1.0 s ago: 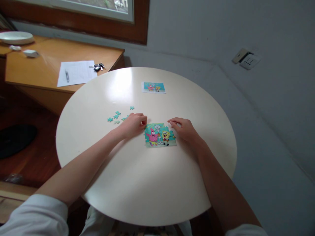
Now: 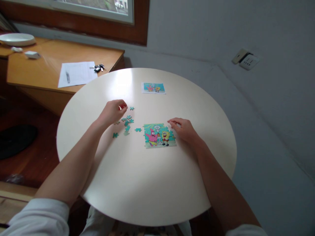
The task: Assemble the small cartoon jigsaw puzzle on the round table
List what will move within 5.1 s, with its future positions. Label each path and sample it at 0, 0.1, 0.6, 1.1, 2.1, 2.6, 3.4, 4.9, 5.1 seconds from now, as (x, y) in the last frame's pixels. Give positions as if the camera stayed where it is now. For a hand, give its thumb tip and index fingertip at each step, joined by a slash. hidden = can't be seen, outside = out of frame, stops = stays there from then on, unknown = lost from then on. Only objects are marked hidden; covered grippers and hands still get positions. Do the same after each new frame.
left hand: (126, 109)/(127, 110) (125, 109)/(125, 110) (120, 109)/(119, 110) (112, 109)/(112, 110) (119, 122)/(116, 122) (120, 124)/(113, 123) (116, 111)/(113, 113) (124, 119)/(124, 118) (122, 116)/(122, 115)

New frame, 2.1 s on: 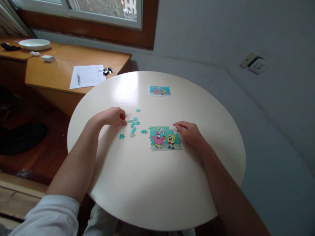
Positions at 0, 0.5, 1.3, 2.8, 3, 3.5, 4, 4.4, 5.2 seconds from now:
left hand: (125, 123)/(122, 123) (126, 125)/(119, 124) (123, 113)/(120, 114) (130, 120)/(130, 119) (129, 118)/(128, 117) (120, 114)/(123, 112) (122, 118)/(124, 117) (121, 117)/(120, 117) (118, 123)/(116, 120)

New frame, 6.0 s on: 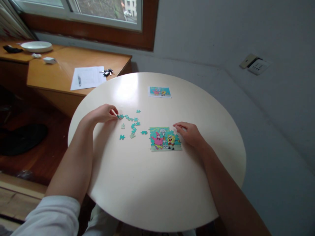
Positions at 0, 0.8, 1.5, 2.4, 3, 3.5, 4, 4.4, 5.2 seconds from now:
turquoise jigsaw piece: (119, 117) (118, 110) (122, 111) (124, 112) (126, 112) (129, 112) stops
left hand: (119, 119)/(118, 118) (119, 112)/(119, 111) (122, 112)/(123, 111) (125, 113)/(125, 112) (125, 113)/(126, 113) (131, 114)/(129, 113) (132, 114)/(130, 114) (131, 114)/(132, 113) (128, 112)/(129, 111)

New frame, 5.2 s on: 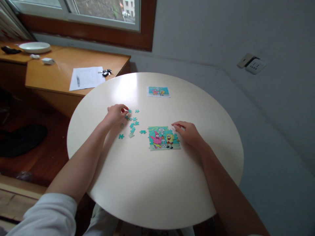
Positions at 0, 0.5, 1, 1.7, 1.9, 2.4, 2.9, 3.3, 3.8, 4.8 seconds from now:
left hand: (127, 112)/(128, 111) (128, 112)/(128, 112) (129, 113)/(127, 114) (128, 112)/(126, 115) (127, 110)/(126, 114) (125, 113)/(127, 113) (124, 113)/(126, 113) (124, 112)/(126, 112) (128, 114)/(128, 114) (134, 120)/(134, 118)

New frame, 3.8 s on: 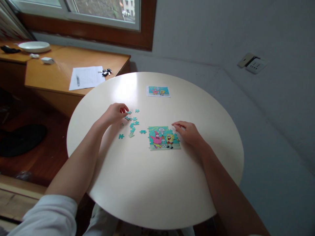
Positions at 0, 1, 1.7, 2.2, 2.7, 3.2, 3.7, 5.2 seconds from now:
turquoise jigsaw piece: (134, 119) (134, 119) (134, 119) (135, 118) (137, 114) (137, 113) (152, 124) (172, 125)
left hand: (128, 114)/(128, 113) (134, 119)/(134, 118) (135, 119)/(134, 117) (134, 119)/(133, 118) (134, 119)/(135, 118) (138, 115)/(138, 113) (152, 127)/(152, 124) (156, 129)/(159, 127)

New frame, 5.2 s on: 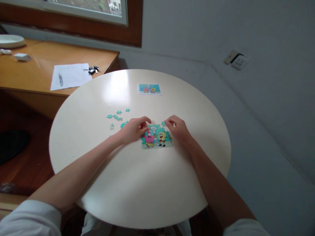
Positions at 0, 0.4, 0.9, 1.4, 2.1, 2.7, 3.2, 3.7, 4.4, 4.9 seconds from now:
left hand: (147, 128)/(150, 125) (148, 132)/(151, 130) (148, 132)/(151, 131) (148, 132)/(151, 131) (148, 132)/(151, 132) (148, 132)/(151, 131) (148, 132)/(151, 131) (143, 124)/(145, 125) (122, 114)/(124, 116) (116, 114)/(116, 114)

